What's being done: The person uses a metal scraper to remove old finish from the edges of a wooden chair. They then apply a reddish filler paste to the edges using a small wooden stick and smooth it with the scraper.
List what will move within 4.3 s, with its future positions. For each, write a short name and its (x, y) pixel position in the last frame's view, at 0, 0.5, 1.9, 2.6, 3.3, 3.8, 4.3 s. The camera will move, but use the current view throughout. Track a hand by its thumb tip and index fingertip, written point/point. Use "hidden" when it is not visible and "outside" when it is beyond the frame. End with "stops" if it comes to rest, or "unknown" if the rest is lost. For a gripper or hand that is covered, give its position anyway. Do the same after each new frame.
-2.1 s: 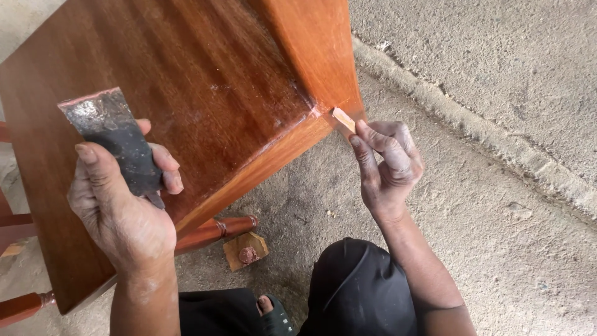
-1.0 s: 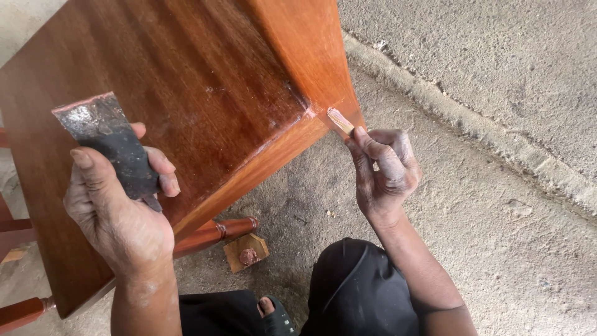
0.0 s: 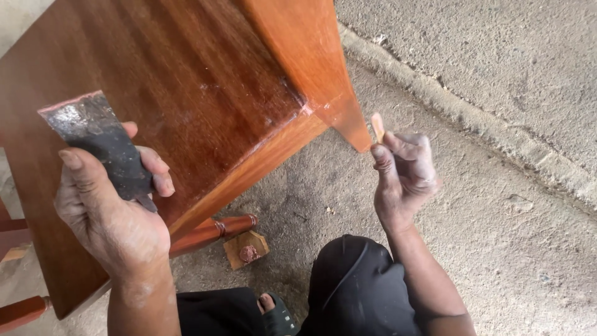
dark metal scraper: (98, 145) (90, 146) (137, 183) (121, 228) (128, 266) (124, 271) (107, 277)
small wooden stick: (381, 142) (360, 147) (324, 165) (205, 172) (189, 188) (185, 197) (175, 190)
left hand: (66, 168)/(127, 149) (58, 176)/(121, 156) (76, 195)/(150, 175) (81, 229)/(147, 226) (98, 258)/(151, 263) (92, 262)/(147, 267) (70, 268)/(131, 266)
right hand: (376, 146)/(386, 138) (355, 151)/(363, 145) (331, 163)/(318, 147) (218, 187)/(203, 161) (211, 213)/(188, 191) (204, 219)/(179, 199) (201, 221)/(177, 205)

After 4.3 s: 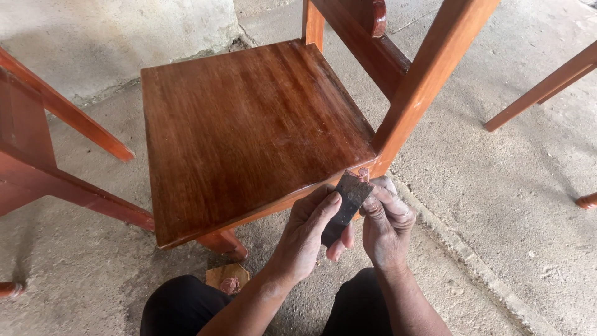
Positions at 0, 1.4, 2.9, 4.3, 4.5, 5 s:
dark metal scraper: (345, 206) (326, 191) (304, 158) (309, 155) stops
small wooden stick: (364, 180) (374, 209) (403, 212) (383, 198) stops
left hand: (334, 194)/(357, 204) (320, 195)/(321, 200) (305, 155)/(302, 174) (309, 146)/(309, 162) stops
right hand: (365, 202)/(366, 187) (384, 222)/(382, 205) (405, 217)/(403, 210) (379, 201)/(384, 192) stops

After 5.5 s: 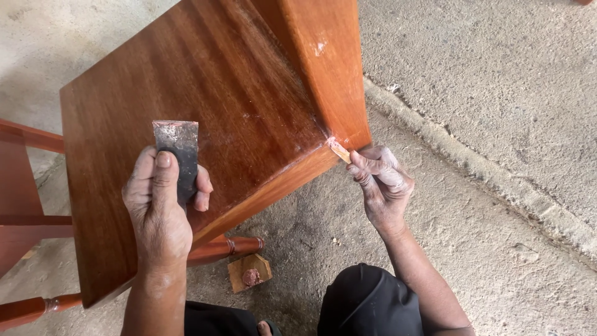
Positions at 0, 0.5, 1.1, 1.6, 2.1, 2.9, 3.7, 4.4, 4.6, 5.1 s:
right hand: (348, 169)/(350, 157) (356, 173)/(361, 163) (346, 166)/(352, 156) (344, 168)/(350, 158) (353, 173)/(359, 163) (343, 169)/(349, 158) (358, 176)/(363, 162) (350, 170)/(346, 157) (350, 169)/(346, 158) (357, 176)/(352, 167)

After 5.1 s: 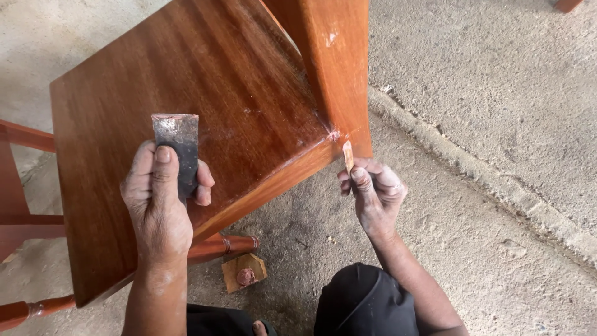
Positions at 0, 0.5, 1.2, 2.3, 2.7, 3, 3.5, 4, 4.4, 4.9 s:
small wooden stick: (351, 171) (342, 163) (341, 164) (363, 175) (359, 177) (351, 167) (346, 161) (355, 171) (385, 167) (295, 252)
right hand: (356, 174)/(351, 165) (347, 165)/(342, 156) (347, 166)/(341, 159) (370, 180)/(365, 170) (366, 182)/(363, 171) (354, 172)/(351, 166) (348, 166)/(345, 158) (356, 174)/(353, 173) (390, 175)/(384, 170) (301, 245)/(302, 235)

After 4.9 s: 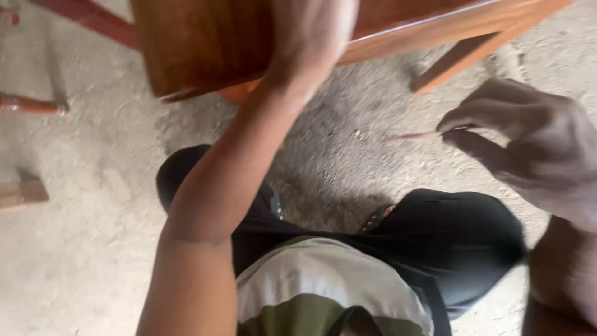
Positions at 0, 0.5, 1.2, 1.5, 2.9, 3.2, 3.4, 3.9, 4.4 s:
dark metal scraper: hidden hidden outside (455, 43) (551, 62) (555, 61) (556, 60) (567, 58) (580, 62)
small wooden stick: (438, 133) (339, 158) (289, 171) stops
right hand: (444, 128)/(446, 118) (293, 171)/(298, 173) (406, 66)/(410, 47) (481, 78)/(458, 53) (568, 63)/(540, 68) (573, 60)/(544, 64) (576, 59)/(545, 65) (591, 54)/(557, 61) outside/(567, 68)

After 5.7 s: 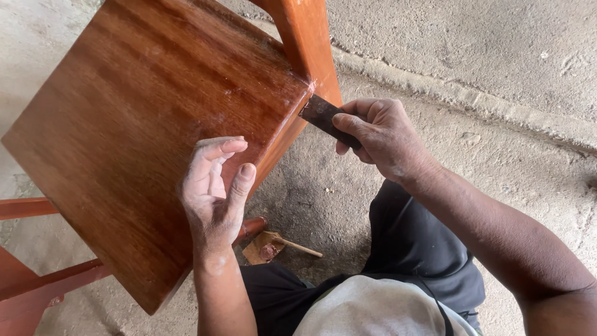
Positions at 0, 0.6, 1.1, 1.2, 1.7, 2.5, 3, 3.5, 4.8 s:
dark metal scraper: (330, 121) (332, 119) (347, 118) (346, 118) (338, 110) (341, 109) (342, 107) (342, 106) (341, 103)
right hand: (338, 117)/(330, 121) (341, 114)/(333, 119) (354, 115)/(346, 117) (354, 116)/(347, 120) (348, 107)/(340, 112) (350, 102)/(344, 110) (352, 100)/(346, 109) (351, 99)/(346, 106) (350, 94)/(344, 103)

